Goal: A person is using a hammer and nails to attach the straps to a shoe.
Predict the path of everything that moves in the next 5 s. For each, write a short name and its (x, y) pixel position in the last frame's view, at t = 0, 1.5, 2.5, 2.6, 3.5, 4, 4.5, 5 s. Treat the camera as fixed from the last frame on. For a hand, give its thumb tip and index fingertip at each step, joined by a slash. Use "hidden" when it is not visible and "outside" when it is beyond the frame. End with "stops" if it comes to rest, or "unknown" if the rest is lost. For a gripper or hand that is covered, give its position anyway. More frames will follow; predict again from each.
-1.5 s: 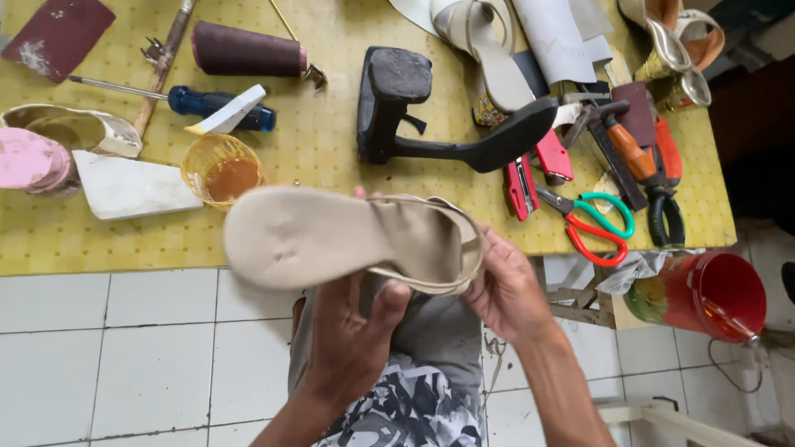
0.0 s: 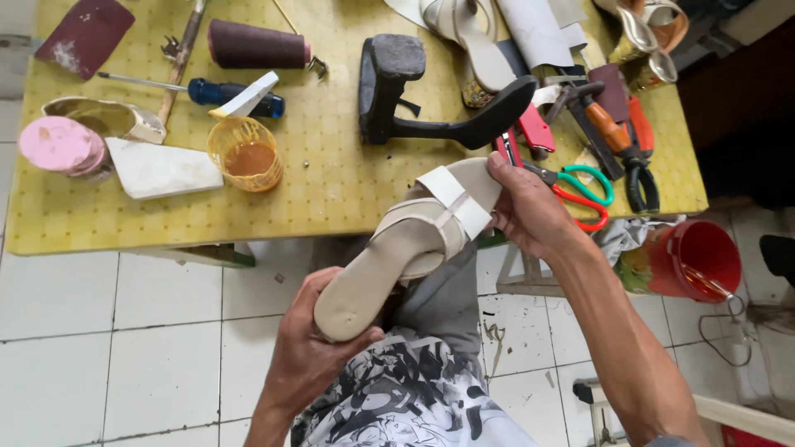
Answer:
beige heeled sandal with white strap: (410, 245) (564, 79) (576, 123) stops
beige heeled sandal with white strap: (472, 40) (468, 13) (443, 303) (440, 313) (411, 293) (407, 287) stops
left hand: (384, 339)/(350, 283) (484, 65)/(472, 48) (424, 377)/(419, 340) (413, 383)/(411, 348) (423, 308)/(425, 305) (422, 302)/(426, 294) stops
right hand: (492, 163)/(468, 181) (587, 148)/(591, 137) (529, 261)/(499, 231) (489, 267)/(473, 240) (450, 282)/(455, 257) (432, 304)/(435, 297) (435, 298)/(437, 295) (432, 287)/(431, 286)

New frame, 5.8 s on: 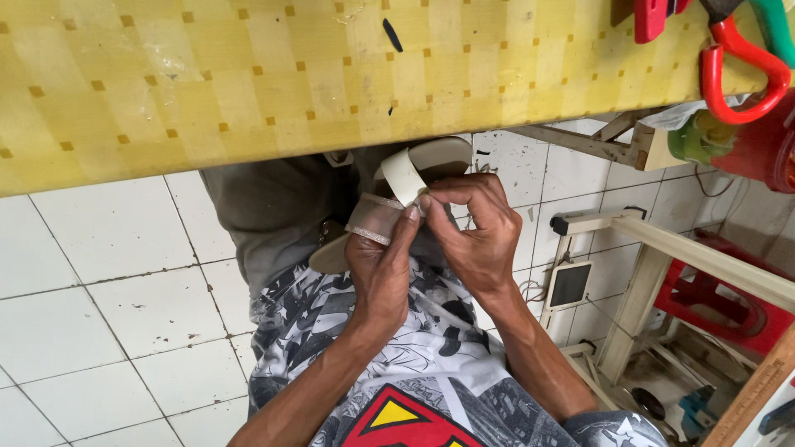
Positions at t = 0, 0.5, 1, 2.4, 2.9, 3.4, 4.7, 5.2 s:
beige heeled sandal with white strap: (388, 205) (385, 206) (385, 208) (383, 208) (385, 218) (396, 226) hidden hidden
left hand: (420, 212)/(419, 204) (419, 214)/(421, 210) (417, 211)/(420, 205) (421, 214)/(421, 204) (405, 247)/(408, 230) (364, 316)/(383, 289) unknown
right hand: (427, 200)/(430, 203) (425, 210)/(438, 194) (425, 203)/(437, 192) (426, 202)/(423, 199) (484, 190)/(495, 154) (573, 154)/(533, 115) outside unknown

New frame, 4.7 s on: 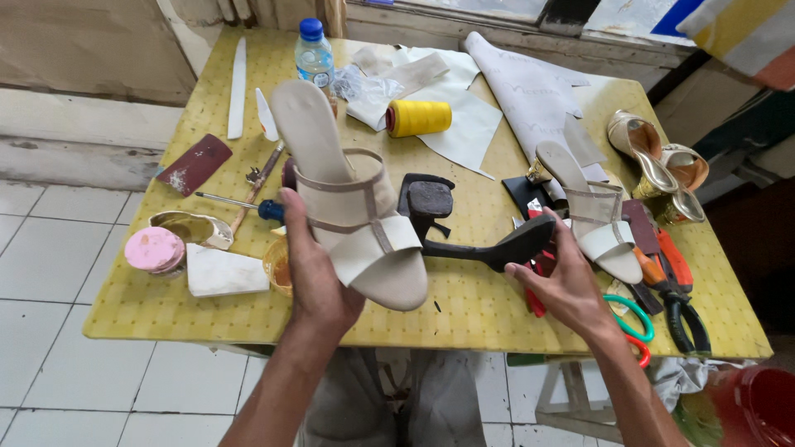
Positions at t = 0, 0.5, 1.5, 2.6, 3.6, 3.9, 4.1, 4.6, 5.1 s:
beige heeled sandal with white strap: (594, 217) (594, 217) (594, 217) (594, 217) (581, 179) (447, 236) stops
beige heeled sandal with white strap: (345, 205) (310, 154) (314, 121) (331, 165) (333, 136) (332, 132) (318, 126) stops
black iron cobbler's anvil: (462, 236) (451, 241) (400, 217) (390, 215) (418, 215) (419, 211) (421, 210) (417, 218) (420, 220)
cobbler's hammer: (640, 292) (640, 292) (640, 292) (640, 292) (640, 292) (622, 253) (612, 229) (659, 196) (474, 128)
left hand: (284, 200)/(339, 167) (246, 142)/(299, 113) (279, 119)/(302, 108) (308, 156)/(324, 127) (288, 141)/(321, 98) (291, 134)/(318, 94) (283, 132)/(299, 84) (268, 132)/(309, 97) (274, 133)/(323, 105)
right hand: (507, 277)/(549, 217) (506, 262)/(533, 205) (381, 221)/(408, 141) (724, 257)/(715, 247) (521, 158)/(540, 161) (546, 193)/(544, 179) (596, 249)/(614, 251) (652, 217)/(642, 242) (481, 163)/(468, 146)

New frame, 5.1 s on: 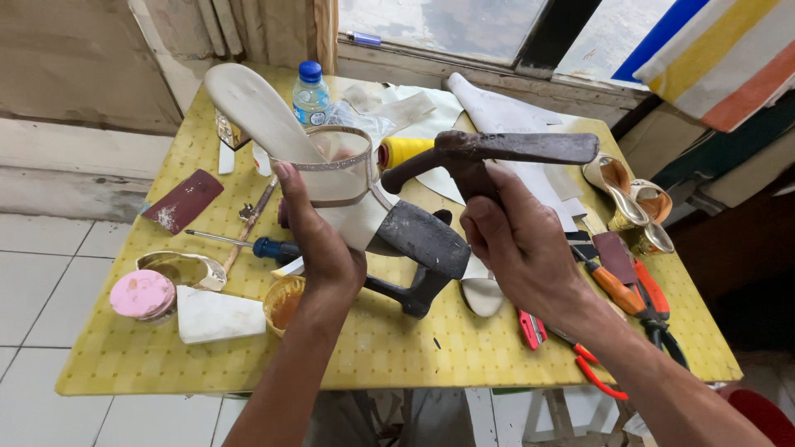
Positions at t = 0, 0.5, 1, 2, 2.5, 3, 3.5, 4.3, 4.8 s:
beige heeled sandal with white strap: (320, 168) (320, 171) (320, 170) (314, 156) (243, 160) (219, 439) outside (413, 441) outside
cobbler's hammer: (475, 174) (459, 171) (459, 168) (453, 176) (574, 236) (565, 261) (569, 271) stops
left hand: (279, 175)/(323, 146) (277, 169)/(329, 149) (275, 170)/(324, 150) (278, 165)/(323, 141) (207, 183)/(237, 149) (185, 383)/outside outside outside outside/(386, 420)
right hand: (481, 206)/(466, 189) (466, 202)/(442, 195) (464, 199)/(443, 199) (458, 210)/(440, 208) (595, 259)/(584, 223) (572, 278)/(571, 256) (519, 357)/(506, 326) (413, 438)/(427, 371) (462, 411)/(427, 406)

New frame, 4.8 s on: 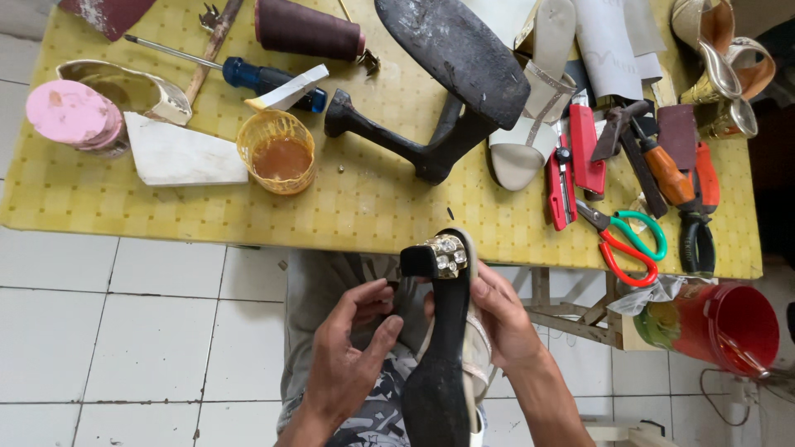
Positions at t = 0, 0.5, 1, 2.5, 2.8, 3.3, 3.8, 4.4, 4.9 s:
beige heeled sandal with white strap: (447, 341) (449, 345) (441, 326) (435, 314) (426, 295) (451, 300) (428, 274) (406, 314) (371, 344)
left hand: (399, 327)/(388, 289) (420, 307)/(397, 254) (402, 301)/(396, 262) (395, 306)/(385, 269) (390, 285)/(384, 255) (418, 310)/(411, 271) (404, 318)/(375, 236) (396, 345)/(375, 275) (339, 366)/(315, 323)
right hand: (475, 291)/(434, 281) (473, 292)/(433, 289) (462, 324)/(463, 254) (443, 355)/(490, 271) (442, 348)/(494, 264) (438, 338)/(490, 262) (425, 324)/(442, 237) (434, 301)/(446, 204) (468, 37)/(439, 54)

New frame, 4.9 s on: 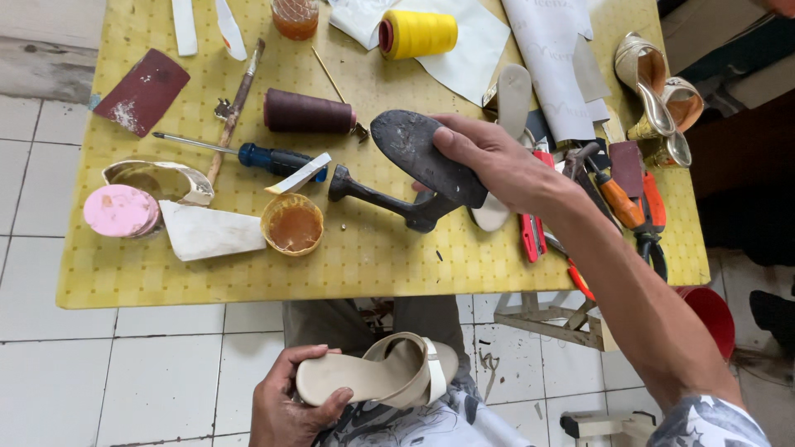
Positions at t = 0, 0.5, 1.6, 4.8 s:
beige heeled sandal with white strap: (379, 375) (390, 365) (375, 295) (385, 304)
black iron cobbler's anvil: (416, 176) (431, 174) (467, 188) (467, 188)
clear plastic bag of nails: hidden hidden outside (372, 65)
left hand: (353, 398)/(328, 360) (362, 398)/(330, 358) (372, 299)/(379, 294) (378, 305)/(388, 302)
right hand: (440, 141)/(418, 141) (457, 142)/(433, 151) outside (366, 59)/(387, 38)

